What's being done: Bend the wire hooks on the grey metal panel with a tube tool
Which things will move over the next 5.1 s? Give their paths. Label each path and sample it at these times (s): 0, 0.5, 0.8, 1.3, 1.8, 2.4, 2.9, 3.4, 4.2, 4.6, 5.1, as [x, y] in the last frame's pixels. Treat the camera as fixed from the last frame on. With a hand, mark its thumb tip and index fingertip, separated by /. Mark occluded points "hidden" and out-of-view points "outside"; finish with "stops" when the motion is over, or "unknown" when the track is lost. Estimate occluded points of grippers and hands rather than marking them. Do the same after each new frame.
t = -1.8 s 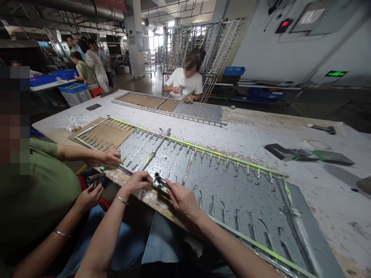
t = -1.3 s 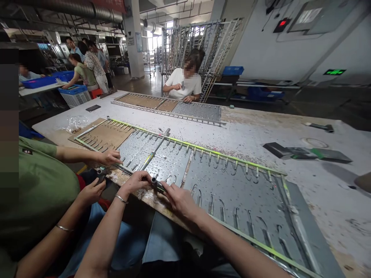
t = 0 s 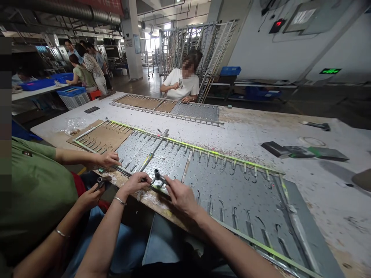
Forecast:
T-shaped metal tube tool: [161, 178] [185, 185] [185, 185] [185, 185] [186, 184] [186, 184] [179, 182] [173, 183] [169, 193] [174, 183] [178, 185]
left hand: [149, 184]/[149, 184] [151, 176]/[151, 177] [150, 174]/[150, 175] [154, 178]/[152, 181] [157, 179]/[156, 178] [160, 183]/[161, 185] stops
right hand: [168, 186]/[163, 177] [190, 193]/[188, 185] [189, 193]/[187, 185] [190, 192]/[187, 184] [191, 192]/[188, 184] [191, 192]/[188, 185] [185, 193]/[180, 182] [181, 196]/[174, 184] [178, 199]/[171, 188] [181, 197]/[175, 185] [185, 197]/[181, 186]

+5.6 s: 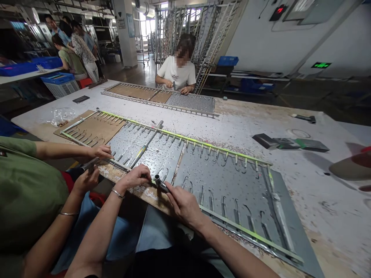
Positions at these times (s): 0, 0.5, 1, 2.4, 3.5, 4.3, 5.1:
T-shaped metal tube tool: [161, 185] [166, 182] [163, 181] [161, 184] [156, 184] [168, 176] [165, 178]

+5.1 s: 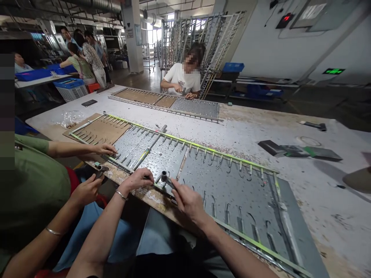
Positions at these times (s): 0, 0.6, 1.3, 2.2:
T-shaped metal tube tool: [168, 181] [166, 181] [193, 185] [195, 175]
left hand: [153, 183]/[153, 183] [153, 181]/[153, 181] [152, 171]/[153, 171] [154, 173]/[155, 173]
right hand: [174, 193]/[169, 181] [175, 189]/[170, 177] [198, 196]/[196, 186] [171, 176]/[169, 169]

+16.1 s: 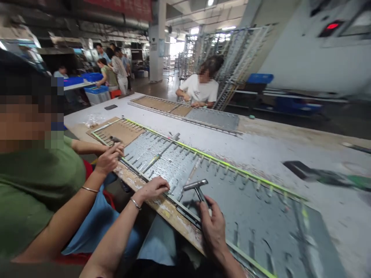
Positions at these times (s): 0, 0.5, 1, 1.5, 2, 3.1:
T-shaped metal tube tool: [199, 192] [197, 198] [186, 192] [181, 197] [190, 188] [180, 197]
right hand: [201, 204]/[202, 199] [201, 206]/[196, 203] [191, 206]/[186, 191] [190, 207]/[184, 192] [196, 204]/[193, 187] [191, 206]/[184, 191]

